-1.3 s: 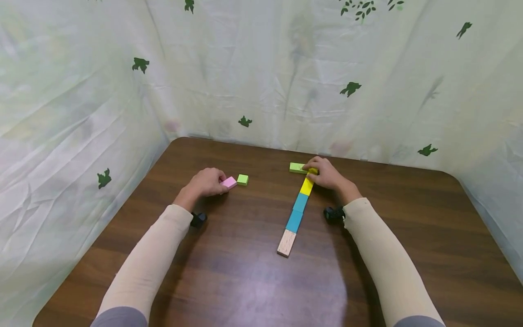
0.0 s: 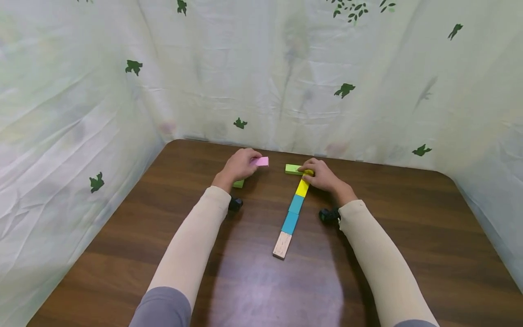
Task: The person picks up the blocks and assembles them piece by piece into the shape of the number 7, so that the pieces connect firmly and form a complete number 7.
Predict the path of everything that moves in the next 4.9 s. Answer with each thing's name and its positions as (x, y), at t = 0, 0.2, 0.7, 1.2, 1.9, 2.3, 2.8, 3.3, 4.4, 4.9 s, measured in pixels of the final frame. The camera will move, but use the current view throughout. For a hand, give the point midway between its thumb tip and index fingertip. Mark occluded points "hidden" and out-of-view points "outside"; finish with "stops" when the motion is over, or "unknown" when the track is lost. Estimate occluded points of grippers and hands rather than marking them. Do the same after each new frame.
pink rectangular block: (261, 162) (263, 164) (271, 171) (272, 169) (276, 167) stops
left hand: (252, 161) (254, 163) (262, 169) (264, 167) (267, 165) (270, 165) unknown

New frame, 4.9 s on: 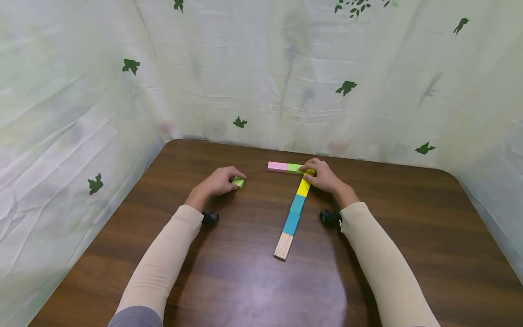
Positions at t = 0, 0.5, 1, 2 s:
small green square block: (239, 183) (242, 170) (251, 166) (261, 166)
left hand: (235, 182) (237, 170) (246, 165) (255, 165)

